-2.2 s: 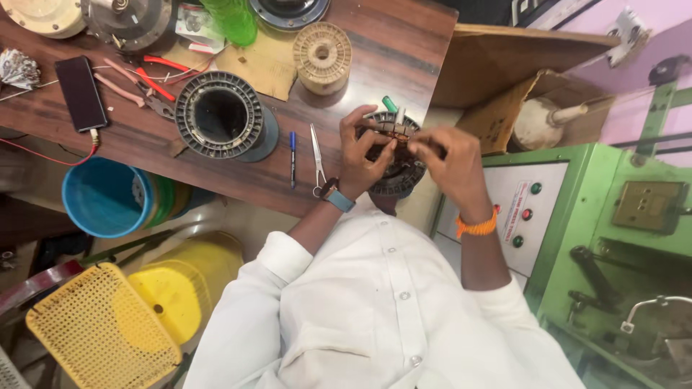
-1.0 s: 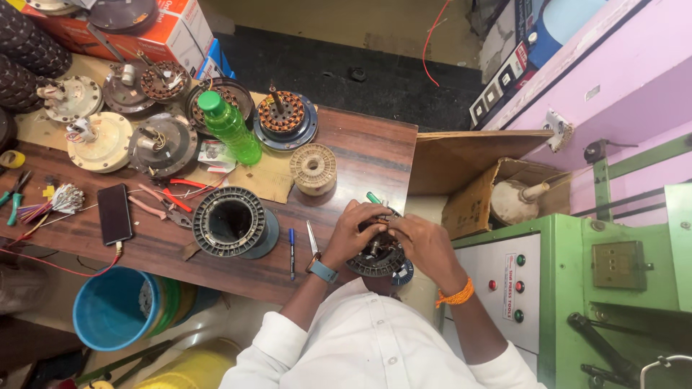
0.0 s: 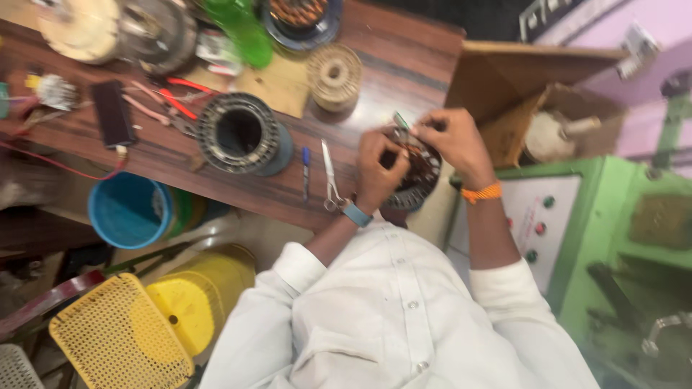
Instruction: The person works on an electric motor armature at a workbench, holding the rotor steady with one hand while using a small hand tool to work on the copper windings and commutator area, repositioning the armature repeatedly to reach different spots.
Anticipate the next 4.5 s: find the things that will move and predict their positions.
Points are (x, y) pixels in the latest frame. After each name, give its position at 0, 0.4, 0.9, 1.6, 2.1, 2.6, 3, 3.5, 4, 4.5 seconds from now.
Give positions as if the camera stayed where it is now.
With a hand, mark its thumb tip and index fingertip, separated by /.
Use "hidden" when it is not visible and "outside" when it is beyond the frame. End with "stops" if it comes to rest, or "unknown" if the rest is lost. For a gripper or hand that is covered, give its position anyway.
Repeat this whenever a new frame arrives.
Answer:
left hand: (405, 154)/(398, 152) (408, 150)/(404, 144) (412, 163)/(418, 142) (404, 161)/(417, 142) (399, 159)/(391, 159) (398, 158)/(393, 155) (408, 155)/(416, 137) (407, 155)/(416, 138) (403, 162)/(415, 135) (404, 165)/(396, 160)
right hand: (415, 131)/(417, 131) (418, 126)/(416, 127) (432, 151)/(435, 145) (404, 174)/(406, 167) (424, 165)/(429, 159) (403, 134)/(401, 129) (428, 140)/(427, 139) (421, 151)/(422, 148) (423, 171)/(423, 166) (417, 182)/(420, 175)

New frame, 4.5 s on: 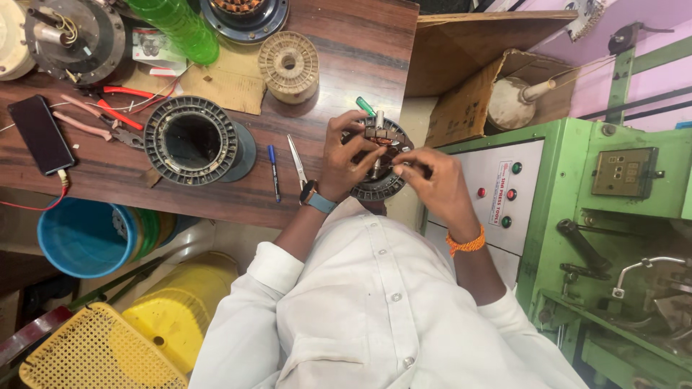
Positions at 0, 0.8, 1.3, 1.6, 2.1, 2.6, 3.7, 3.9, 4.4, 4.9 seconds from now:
left hand: (382, 152)/(373, 147) (378, 142)/(374, 113) (377, 144)/(387, 133) (384, 160)/(383, 150) (386, 159)/(383, 149) (378, 147)/(370, 147) (382, 149)/(387, 126) (378, 151)/(389, 141) (379, 140)/(369, 143) (386, 148)/(372, 110)
right hand: (398, 169)/(400, 160) (397, 123)/(397, 122) (392, 162)/(392, 153) (387, 171)/(386, 163) (388, 160)/(387, 156) (379, 122)/(381, 119) (396, 153)/(400, 147) (389, 163)/(391, 157) (395, 128)/(397, 125) (389, 115)/(388, 114)

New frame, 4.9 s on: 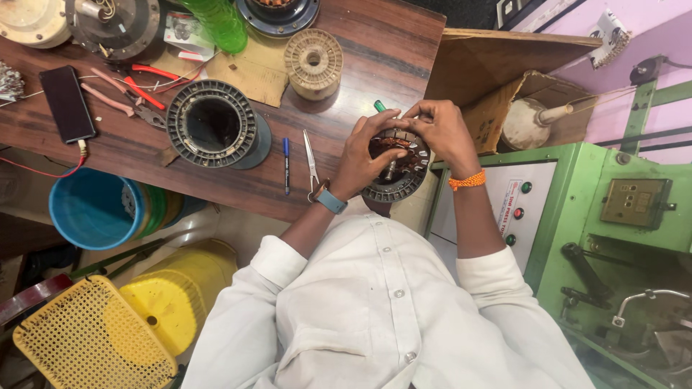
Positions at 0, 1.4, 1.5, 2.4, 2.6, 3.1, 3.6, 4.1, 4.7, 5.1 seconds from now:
left hand: (401, 152)/(392, 113) (400, 152)/(409, 131) (400, 152)/(409, 132) (393, 151)/(384, 150) (395, 146)/(385, 145) (400, 150)/(401, 113) (392, 151)/(399, 144) (388, 143)/(382, 143) (395, 137)/(399, 100) (389, 137)/(403, 127)
right hand: (408, 120)/(406, 120) (430, 133)/(433, 134) (432, 147)/(432, 144) (416, 138)/(420, 134) (405, 117)/(406, 115) (428, 139)/(429, 137) (400, 164)/(400, 156) (405, 123)/(409, 120) (419, 128)/(419, 128) (411, 151)/(410, 143)

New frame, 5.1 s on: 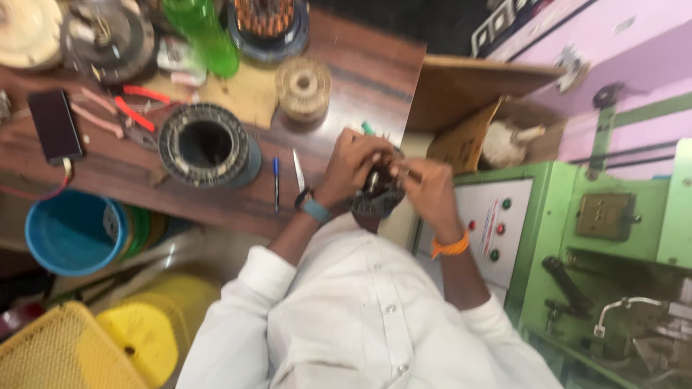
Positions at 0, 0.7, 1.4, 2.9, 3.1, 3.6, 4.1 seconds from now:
left hand: (375, 157)/(388, 148) (380, 182)/(385, 171) (390, 168)/(367, 131) (385, 158)/(386, 144) (380, 172)/(389, 156) (378, 164)/(369, 166) (381, 160)/(370, 152)
right hand: (396, 170)/(395, 162) (385, 193)/(388, 186) (388, 143)/(389, 145) (396, 174)/(396, 167) (385, 184)/(385, 177) (393, 143)/(397, 140) (391, 140)/(389, 141)

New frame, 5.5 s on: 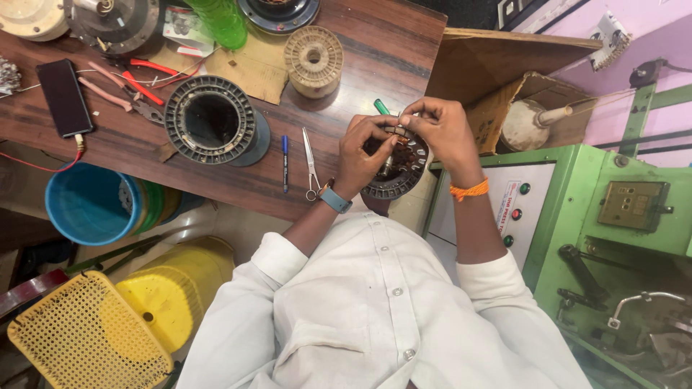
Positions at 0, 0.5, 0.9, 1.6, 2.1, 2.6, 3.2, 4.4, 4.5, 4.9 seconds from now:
left hand: (396, 139)/(387, 140) (400, 148)/(396, 109) (400, 145)/(395, 116) (395, 145)/(387, 146) (397, 143)/(386, 142) (396, 142)/(398, 112) (400, 166)/(400, 156) (399, 136)/(403, 122) (400, 138)/(402, 125) (399, 142)/(403, 130)
right hand: (405, 118)/(405, 119) (414, 125)/(413, 126) (418, 148)/(421, 143) (413, 126)/(416, 122) (405, 118)/(406, 118) (433, 147)/(434, 146) (406, 171)/(410, 164) (415, 124)/(414, 127) (425, 132)/(425, 134) (413, 157)/(415, 149)

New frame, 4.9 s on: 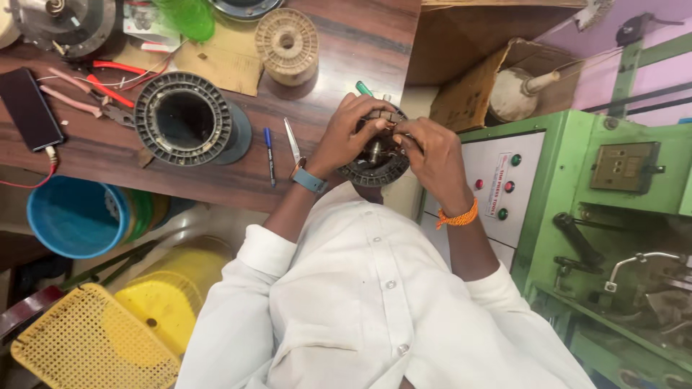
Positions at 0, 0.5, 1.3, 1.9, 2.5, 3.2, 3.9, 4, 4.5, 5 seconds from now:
left hand: (384, 124)/(387, 112) (385, 150)/(392, 136) (380, 129)/(371, 130) (395, 131)/(403, 103) (392, 148)/(389, 138) (387, 127)/(378, 113) (385, 137)/(386, 95) (385, 134)/(390, 108) (384, 149)/(384, 137) (375, 130)/(366, 132)
right hand: (400, 139)/(401, 131) (387, 163)/(390, 154) (386, 100)/(387, 101) (419, 122)/(421, 118) (391, 151)/(398, 147) (395, 101)/(395, 101) (410, 135)/(414, 129) (395, 143)/(397, 137) (384, 156)/(388, 148) (384, 105)/(384, 104)

